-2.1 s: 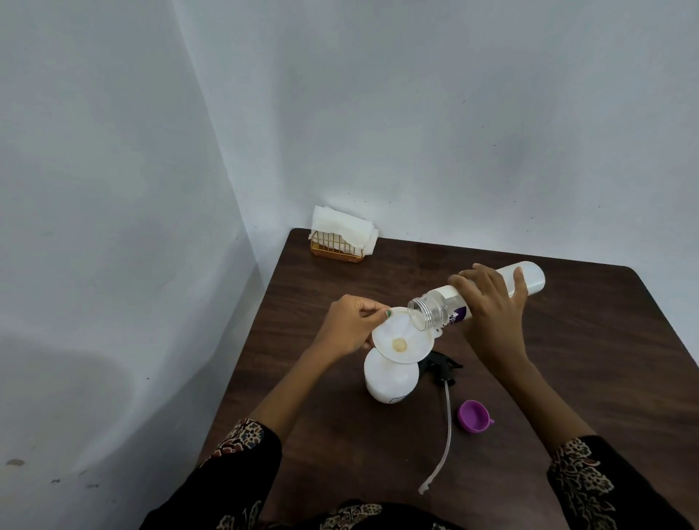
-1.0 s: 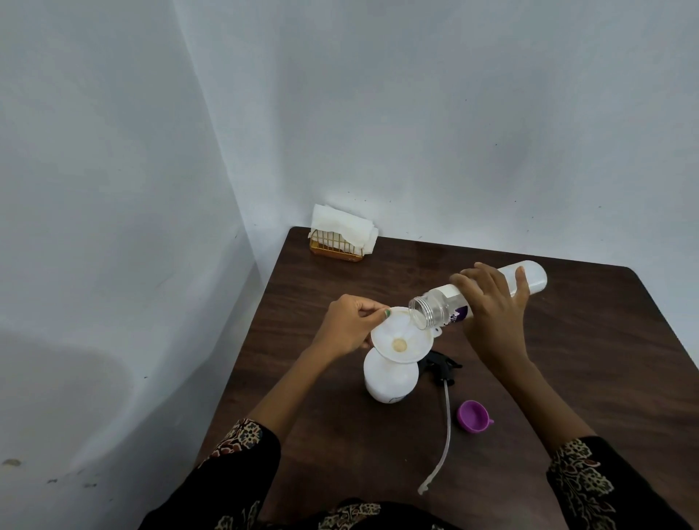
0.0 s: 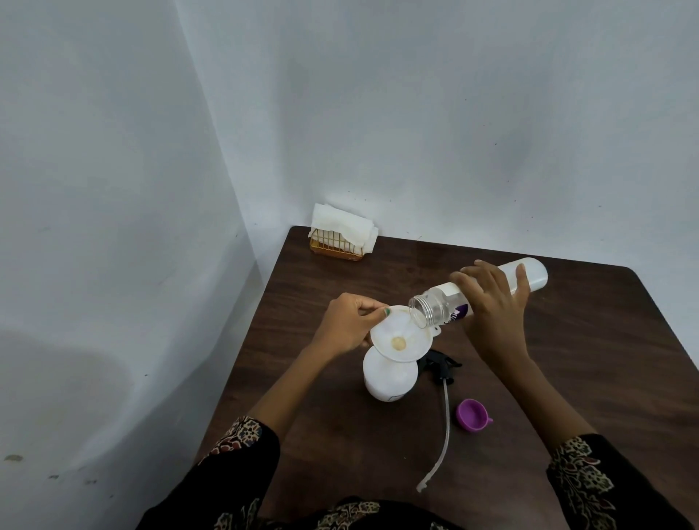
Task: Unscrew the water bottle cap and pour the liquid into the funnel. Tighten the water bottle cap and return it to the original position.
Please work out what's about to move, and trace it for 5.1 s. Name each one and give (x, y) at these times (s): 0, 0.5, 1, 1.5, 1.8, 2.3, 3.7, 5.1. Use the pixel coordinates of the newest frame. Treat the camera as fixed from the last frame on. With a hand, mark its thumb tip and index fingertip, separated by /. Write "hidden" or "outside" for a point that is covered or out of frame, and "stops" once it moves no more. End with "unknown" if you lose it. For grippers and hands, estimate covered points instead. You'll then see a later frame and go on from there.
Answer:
clear water bottle: (478, 292) (478, 291) (479, 291) (479, 290) (480, 291) (480, 290) (473, 281) (433, 234)
left hand: (385, 309)/(389, 308) (385, 309)/(389, 309) (386, 309)/(389, 306) (385, 308)/(389, 307) (385, 308)/(389, 307) (384, 309)/(389, 307) (393, 285)/(380, 268) (452, 267)/(426, 235)
right hand: (470, 309)/(457, 280) (470, 309)/(456, 279) (469, 307)/(455, 278) (468, 307)/(455, 278) (471, 308)/(456, 278) (470, 306)/(456, 278) (439, 288)/(467, 261) (457, 420)/(476, 406)

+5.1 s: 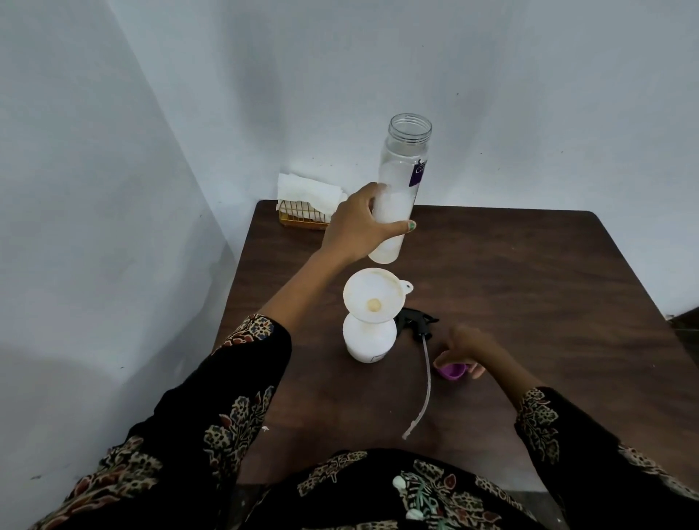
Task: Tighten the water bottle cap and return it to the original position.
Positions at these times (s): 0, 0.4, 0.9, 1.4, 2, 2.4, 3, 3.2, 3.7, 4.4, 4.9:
purple bottle cap: (452, 368) (462, 322) (430, 46) (401, 82) (412, 112) (412, 108) (411, 107) (419, 130) (406, 115) (403, 124) (402, 128)
left hand: (418, 223)/(392, 193) (413, 227)/(388, 197) (410, 205)/(382, 176) (405, 203)/(373, 171) (405, 210)/(377, 175) (405, 212)/(382, 178) (406, 208)/(381, 175) (410, 215)/(385, 181) (405, 213)/(379, 178) (403, 215)/(378, 182) (409, 216)/(386, 186)
right hand: (436, 371)/(453, 356) (444, 314)/(457, 316) (428, 54)/(430, 47) (387, 129)/(399, 75) (397, 157)/(391, 112) (421, 157)/(388, 118) (382, 124)/(370, 106) (385, 116)/(436, 129) (383, 80)/(455, 106) (396, 145)/(375, 117) (379, 149)/(375, 117)

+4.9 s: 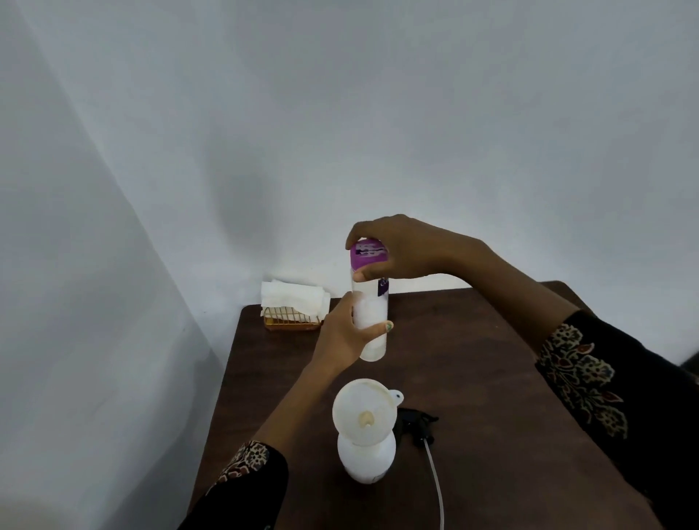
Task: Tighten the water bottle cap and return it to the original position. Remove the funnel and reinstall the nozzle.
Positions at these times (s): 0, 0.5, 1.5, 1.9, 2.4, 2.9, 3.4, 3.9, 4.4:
clear water bottle: (371, 305) (370, 302) (354, 284) stops
purple bottle cap: (369, 255) (372, 260) (351, 252) stops
white funnel: (365, 411) (365, 411) (365, 411) (365, 411) (365, 411) (367, 401) (369, 406) (371, 408) (386, 384)
left hand: (390, 321)/(364, 293) (386, 306)/(364, 282) (368, 293)/(335, 274) (348, 346)/(335, 314) (394, 446)/(370, 421) (383, 438)/(369, 415) (383, 440)/(371, 415) (384, 437)/(368, 414) (383, 455)/(371, 416)
right hand: (352, 273)/(346, 244) (361, 270)/(359, 248) (352, 263)/(343, 241) (367, 264)/(367, 239) (360, 459)/(361, 356) (357, 432)/(380, 369) (361, 428)/(381, 380) (363, 428)/(380, 380) (376, 415)/(400, 352)

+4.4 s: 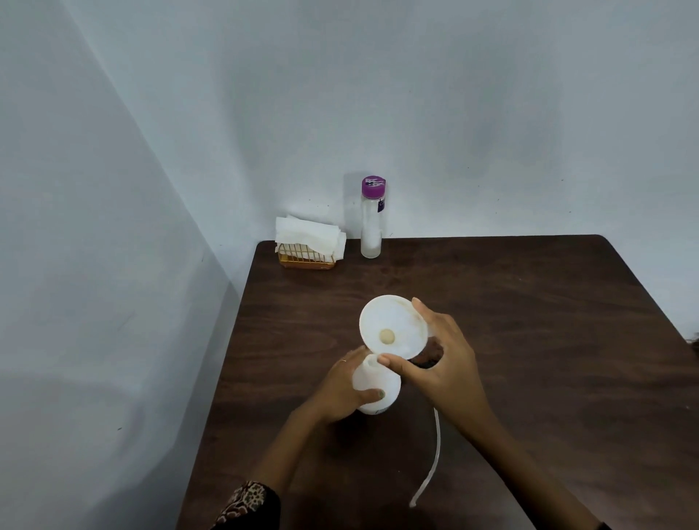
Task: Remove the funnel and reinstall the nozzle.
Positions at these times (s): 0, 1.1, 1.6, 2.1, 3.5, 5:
white funnel: (393, 328) (408, 242) (422, 245) stops
black spray nozzle with tube: (414, 364) (414, 364) (414, 364) (421, 359) (465, 175) (397, 289)
left hand: (386, 392)/(377, 355) (412, 252)/(391, 241) (405, 261)/(385, 253) (352, 376)/(359, 341) (358, 332)/(376, 333) (371, 352)/(372, 349)
right hand: (380, 358)/(411, 297) (418, 258)/(414, 226) (424, 267)/(441, 234) (414, 367)/(433, 350) (444, 201)/(486, 170) (390, 312)/(409, 259)

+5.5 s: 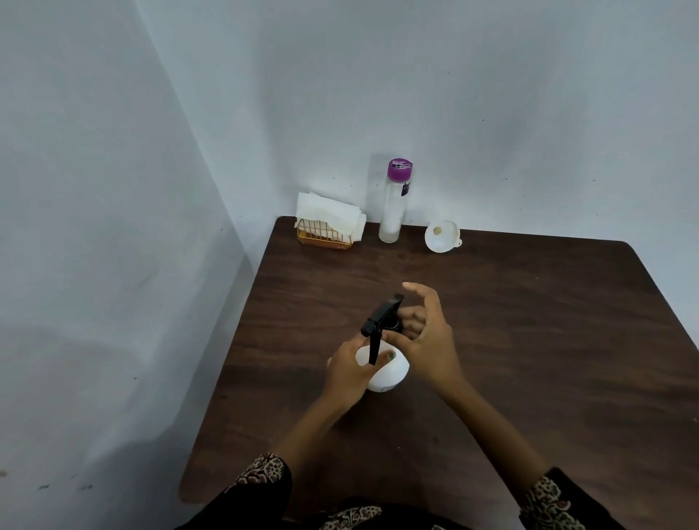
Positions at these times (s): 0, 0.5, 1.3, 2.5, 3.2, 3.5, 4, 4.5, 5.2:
black spray nozzle with tube: (383, 320) (379, 333) (375, 334) (382, 332) stops
left hand: (398, 349)/(384, 336) (388, 354)/(372, 341) (380, 357)/(371, 342) (391, 352)/(379, 344) (390, 354)/(372, 345) (390, 352)/(376, 346) (386, 357)/(377, 348) (388, 358)/(379, 348) (392, 362)/(384, 345)
right hand: (380, 334)/(402, 284) (369, 352)/(382, 319) (362, 338)/(375, 338) (372, 343)/(382, 334) (367, 348)/(389, 338) (376, 352)/(385, 335) (367, 350)/(392, 340) (366, 352)/(382, 332) (370, 352)/(391, 344)

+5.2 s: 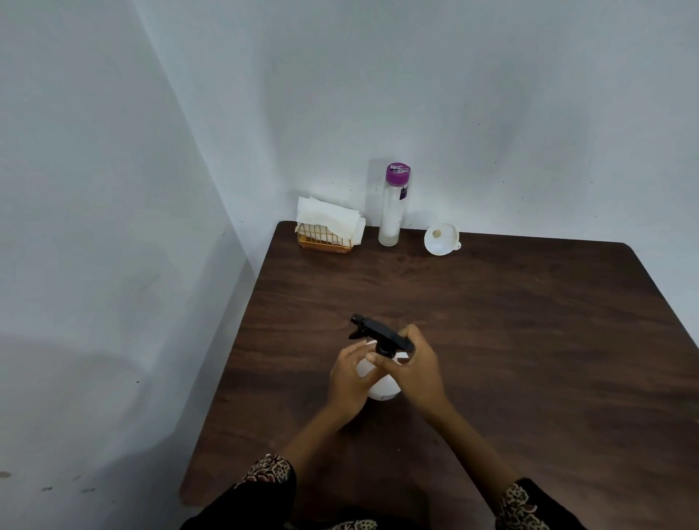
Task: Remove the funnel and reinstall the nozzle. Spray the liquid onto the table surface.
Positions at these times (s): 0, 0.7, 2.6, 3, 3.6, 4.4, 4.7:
white spray bottle: (382, 376) (390, 387) (640, 495) (655, 500) (612, 471) (519, 265) (509, 226)
black spray nozzle with tube: (382, 335) (407, 332) (594, 406) (618, 417) (596, 377) (549, 229) (531, 191)
left hand: (390, 363)/(383, 346) (412, 386)/(393, 349) unknown
right hand: (369, 354)/(389, 346) (388, 363)/(399, 346) (572, 387)/(559, 416) (592, 405)/(583, 422) outside/(616, 395) (543, 243)/(541, 239) (528, 204)/(524, 199)

